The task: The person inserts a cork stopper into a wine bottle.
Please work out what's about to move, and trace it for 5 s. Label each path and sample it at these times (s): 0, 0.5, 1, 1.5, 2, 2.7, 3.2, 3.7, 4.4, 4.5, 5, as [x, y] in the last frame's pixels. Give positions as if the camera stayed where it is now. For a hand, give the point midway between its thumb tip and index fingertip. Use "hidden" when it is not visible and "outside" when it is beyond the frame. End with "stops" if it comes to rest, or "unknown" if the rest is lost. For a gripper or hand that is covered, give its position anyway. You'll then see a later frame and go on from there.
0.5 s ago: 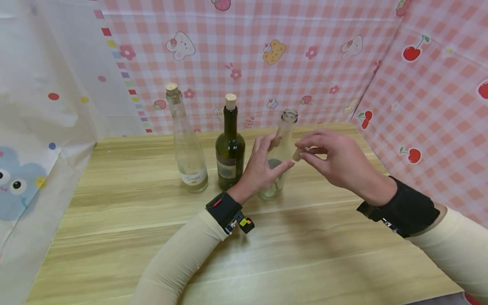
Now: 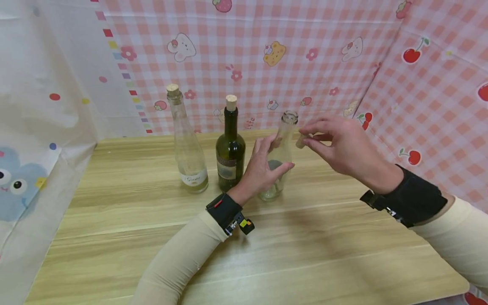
tan cork stopper: [301, 141] [304, 127] [306, 115] [301, 107] [295, 107] stops
right hand: [297, 141] [301, 125] [302, 112] [297, 105] [290, 104] [287, 110] [285, 109] [285, 111] [285, 111] [285, 111] [286, 101]

